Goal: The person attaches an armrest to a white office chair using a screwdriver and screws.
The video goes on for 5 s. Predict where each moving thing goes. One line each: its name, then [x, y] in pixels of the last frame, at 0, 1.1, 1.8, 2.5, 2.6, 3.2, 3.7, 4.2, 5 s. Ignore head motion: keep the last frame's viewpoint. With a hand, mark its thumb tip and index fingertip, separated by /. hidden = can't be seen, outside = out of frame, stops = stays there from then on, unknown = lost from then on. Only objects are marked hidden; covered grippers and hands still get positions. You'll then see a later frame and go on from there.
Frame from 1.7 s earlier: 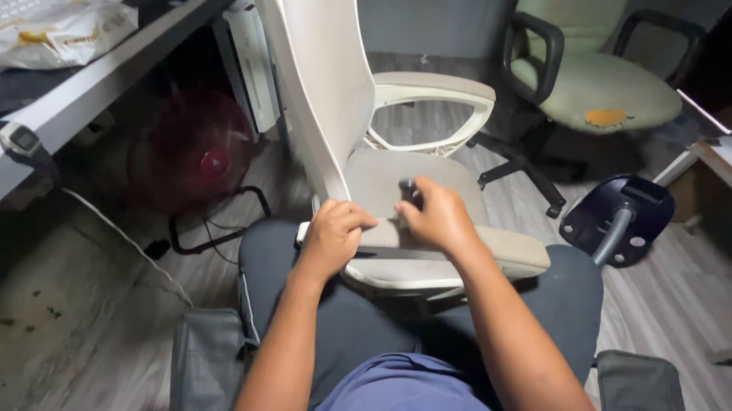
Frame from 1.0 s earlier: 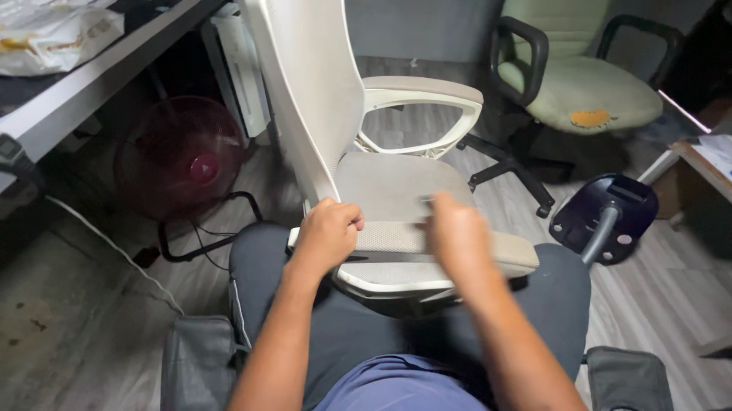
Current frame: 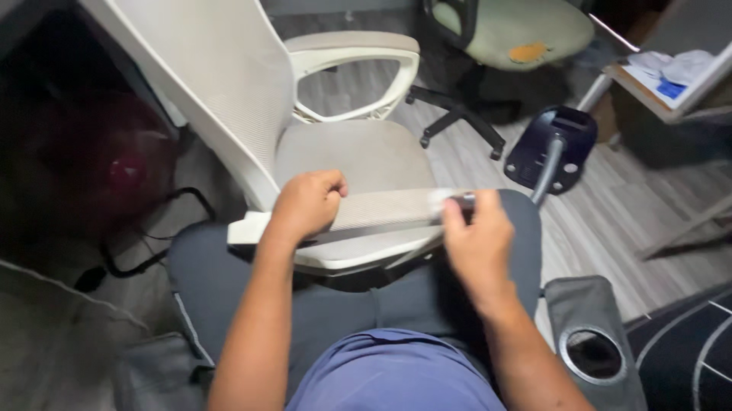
small black-handled tool with white head: [456, 203] [443, 179] [407, 162] [463, 169] [419, 191] [457, 186] [480, 193] [484, 210] [475, 192]
left hand: [331, 193]/[342, 191] [357, 197]/[350, 200] [342, 194]/[345, 196] [347, 198]/[351, 192] [350, 196]/[350, 192] stops
right hand: [448, 198]/[463, 197] [436, 184]/[454, 172] [404, 180]/[411, 172] [452, 179]/[461, 170] [424, 190]/[428, 184] [458, 187]/[464, 184] [463, 190]/[485, 184] [475, 205]/[494, 205] [468, 189]/[480, 184]

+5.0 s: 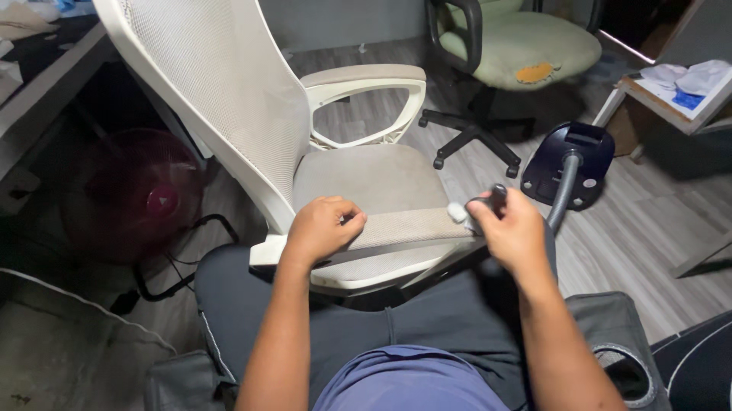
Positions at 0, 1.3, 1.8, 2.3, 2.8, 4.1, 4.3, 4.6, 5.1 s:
small black-handled tool with white head: [480, 208] [362, 188] [392, 184] [484, 196] [459, 210] [391, 197] [373, 208] [374, 215] [366, 213]
left hand: [363, 217]/[358, 221] [350, 204]/[354, 199] [348, 207]/[356, 203] [365, 218]/[360, 215] [367, 221]/[362, 218] [352, 212]/[358, 207] [346, 208]/[354, 198] [354, 202]/[353, 196] [379, 227]/[367, 197]
right hand: [473, 205]/[485, 200] [360, 205]/[374, 191] [389, 199]/[402, 192] [471, 201]/[483, 194] [455, 213]/[461, 204] [382, 213]/[385, 202] [372, 216]/[374, 206] [372, 225]/[371, 215] [380, 194]/[377, 216]

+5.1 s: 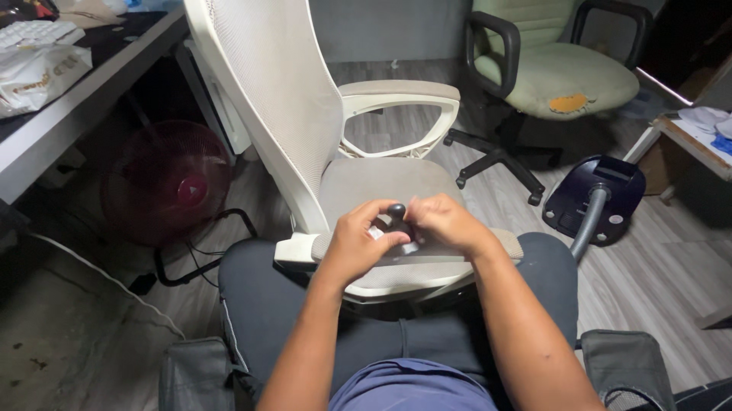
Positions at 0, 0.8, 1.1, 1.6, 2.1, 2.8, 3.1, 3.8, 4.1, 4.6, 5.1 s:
small black-handled tool with white head: [396, 224] [360, 221] [337, 220] [355, 239] [287, 232] [283, 222] [281, 223] [291, 249] [285, 249] [306, 241] [315, 237]
left hand: [409, 239]/[400, 208] [380, 224]/[366, 216] [356, 218]/[343, 214] [360, 237]/[349, 227] [305, 229]/[288, 222] [304, 221]/[290, 217] [298, 227]/[286, 218] [308, 247]/[293, 239] [298, 244]/[283, 242] [317, 239]/[302, 235] [333, 232]/[320, 230]
right hand: [411, 207]/[405, 228] [409, 195]/[407, 213] stops

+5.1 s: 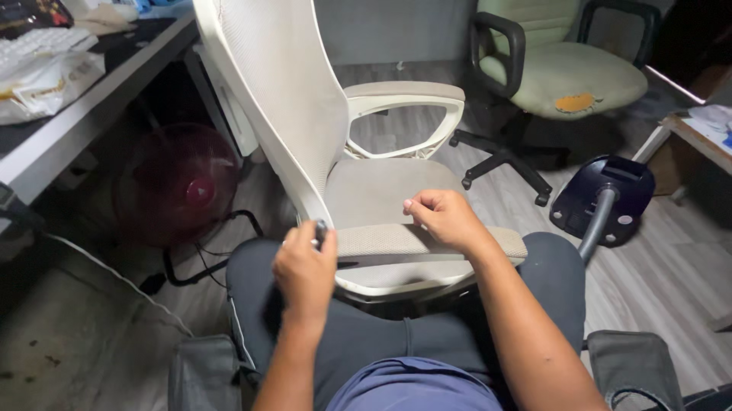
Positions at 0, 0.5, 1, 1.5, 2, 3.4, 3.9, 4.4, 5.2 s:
small black-handled tool with white head: [318, 234] [341, 253] [303, 246] [281, 237] [283, 212] [334, 249] [312, 235] [295, 235] [301, 229]
left hand: [335, 229]/[323, 227] [351, 250]/[339, 249] [313, 240]/[295, 243] [298, 236]/[280, 232] [298, 222]/[286, 216] [346, 255]/[338, 241] [323, 234]/[305, 228] [311, 234]/[293, 231] [308, 229]/[296, 221]

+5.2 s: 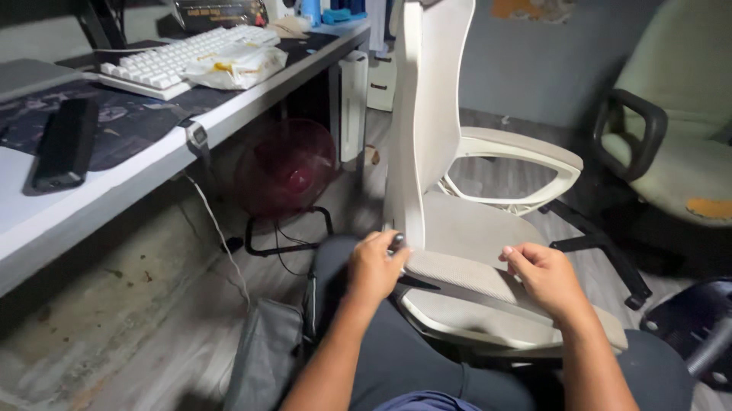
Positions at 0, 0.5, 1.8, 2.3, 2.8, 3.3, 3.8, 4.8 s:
small black-handled tool with white head: [396, 243] [379, 235] [377, 240] [384, 256] [379, 245] [463, 244] [480, 240] [464, 243]
left hand: [402, 246]/[393, 235] [392, 241]/[383, 230] [390, 246]/[381, 234] [396, 255]/[386, 247] [396, 246]/[385, 239] [473, 260]/[463, 247] [493, 253]/[480, 241] [454, 265]/[449, 248]
right hand: [504, 249]/[502, 262] [501, 248]/[499, 260] [505, 249]/[504, 261] [504, 247]/[503, 262] [505, 248]/[504, 262] [506, 247]/[503, 260] [506, 248]/[504, 263] [455, 249]/[455, 236]

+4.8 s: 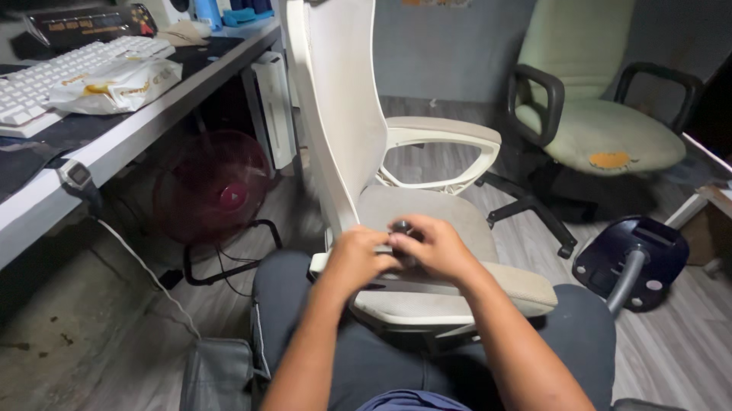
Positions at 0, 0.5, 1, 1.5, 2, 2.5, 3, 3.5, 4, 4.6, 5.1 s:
small black-handled tool with white head: [401, 234] [380, 243] hidden hidden hidden hidden hidden [451, 252] [431, 272] [484, 270] [480, 267]
left hand: [395, 257]/[388, 241] [369, 234]/[367, 232] [376, 242]/[375, 239] [375, 240]/[372, 237] [362, 234]/[366, 231] [354, 228]/[358, 227] [365, 229]/[366, 223] [421, 237]/[417, 234] [429, 247]/[415, 248] stops
right hand: [393, 241]/[392, 228] [372, 250]/[381, 239] [362, 283]/[367, 281] [438, 253]/[444, 247] [402, 224]/[407, 218] [392, 227]/[395, 219] [443, 238]/[456, 225] [443, 259]/[450, 246] [418, 273]/[430, 271] [479, 272]/[488, 269] [471, 265]/[485, 263]

